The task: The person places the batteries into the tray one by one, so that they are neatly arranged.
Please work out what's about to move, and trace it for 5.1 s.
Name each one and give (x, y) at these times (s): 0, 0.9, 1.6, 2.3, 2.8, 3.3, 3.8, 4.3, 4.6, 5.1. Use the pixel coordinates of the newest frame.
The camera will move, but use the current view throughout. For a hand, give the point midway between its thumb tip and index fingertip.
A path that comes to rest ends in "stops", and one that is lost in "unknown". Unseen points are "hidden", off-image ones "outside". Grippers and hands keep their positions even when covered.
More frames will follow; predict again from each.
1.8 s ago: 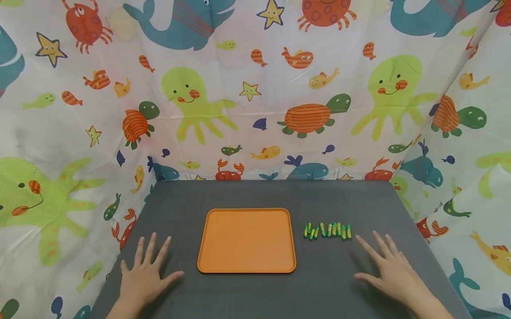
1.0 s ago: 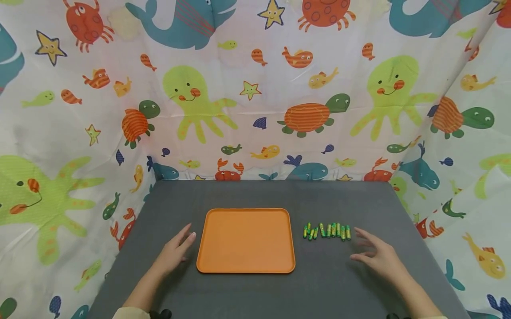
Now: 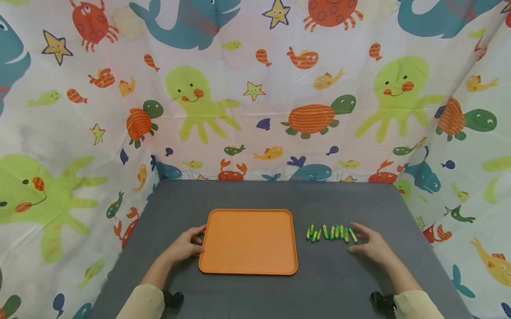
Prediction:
green and yellow battery: (353, 235) (358, 237) (340, 221) (314, 213) (294, 213) (277, 214) (263, 217) (245, 221) (239, 223) (232, 230)
right hand: (349, 235) (354, 237) (337, 221) (313, 214) (293, 214) (275, 215) (262, 218) (244, 221) (239, 224) (231, 230)

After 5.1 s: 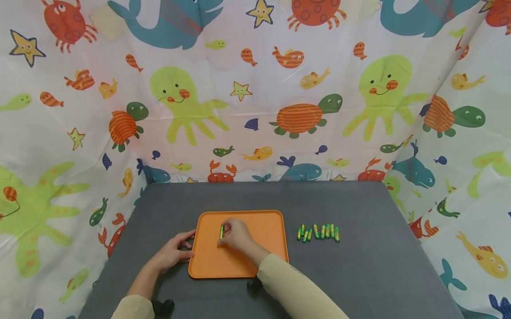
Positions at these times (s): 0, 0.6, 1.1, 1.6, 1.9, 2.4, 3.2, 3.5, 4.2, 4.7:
right hand: (222, 233) (222, 232) (224, 222) (239, 214) (255, 215) (282, 216) (321, 220) (332, 229) (334, 233) (339, 230)

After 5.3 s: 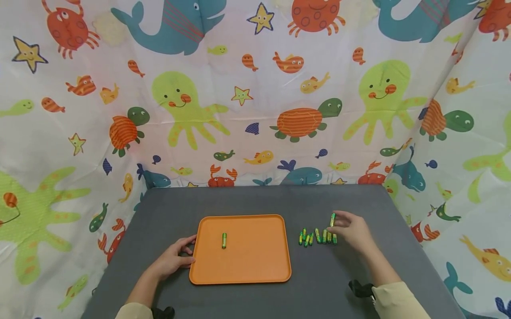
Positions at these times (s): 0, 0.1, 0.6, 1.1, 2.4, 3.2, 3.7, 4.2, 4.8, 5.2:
green and yellow battery: (332, 220) (328, 217) (305, 213) (280, 214) (234, 228) (229, 237) stops
right hand: (330, 218) (326, 217) (304, 213) (279, 213) (234, 228) (230, 237) (236, 229) (251, 215) (283, 213) (304, 216)

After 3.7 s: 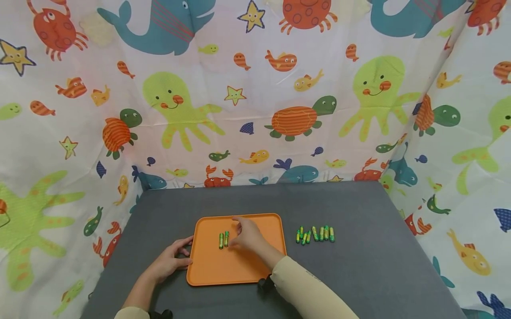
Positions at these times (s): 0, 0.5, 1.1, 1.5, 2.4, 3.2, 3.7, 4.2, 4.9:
green and yellow battery: (332, 234) (332, 234) (332, 234) (332, 234) (331, 234) (332, 225) (314, 215) (294, 214) (267, 213)
right hand: (232, 230) (247, 215) (279, 213) (300, 215) (330, 233) (330, 223) (312, 214) (293, 212) (265, 214)

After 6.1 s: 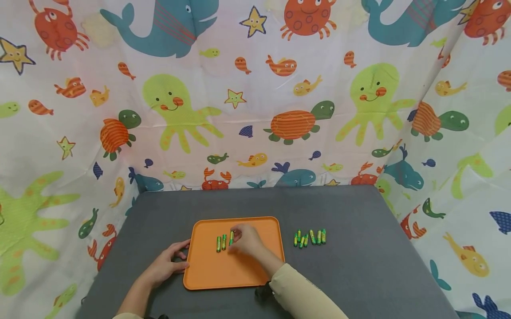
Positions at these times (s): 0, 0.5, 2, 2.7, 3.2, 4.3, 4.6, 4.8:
green and yellow battery: (324, 236) (324, 236) (324, 236) (324, 236) (324, 236) (323, 227) (315, 218) (309, 215)
right hand: (231, 238) (228, 240) (265, 218) (304, 224) (323, 234) (323, 226) (314, 217) (307, 214)

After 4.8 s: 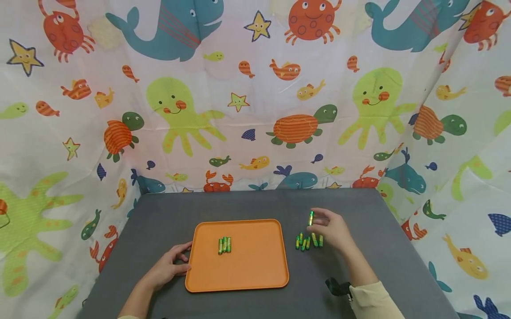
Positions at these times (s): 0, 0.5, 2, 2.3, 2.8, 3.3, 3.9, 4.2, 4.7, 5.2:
green and yellow battery: (311, 218) (289, 209) (233, 240) (231, 244) stops
right hand: (310, 217) (289, 208) (234, 240) (232, 243) (235, 243) (254, 226) (293, 218) (310, 224) (322, 235) (322, 240)

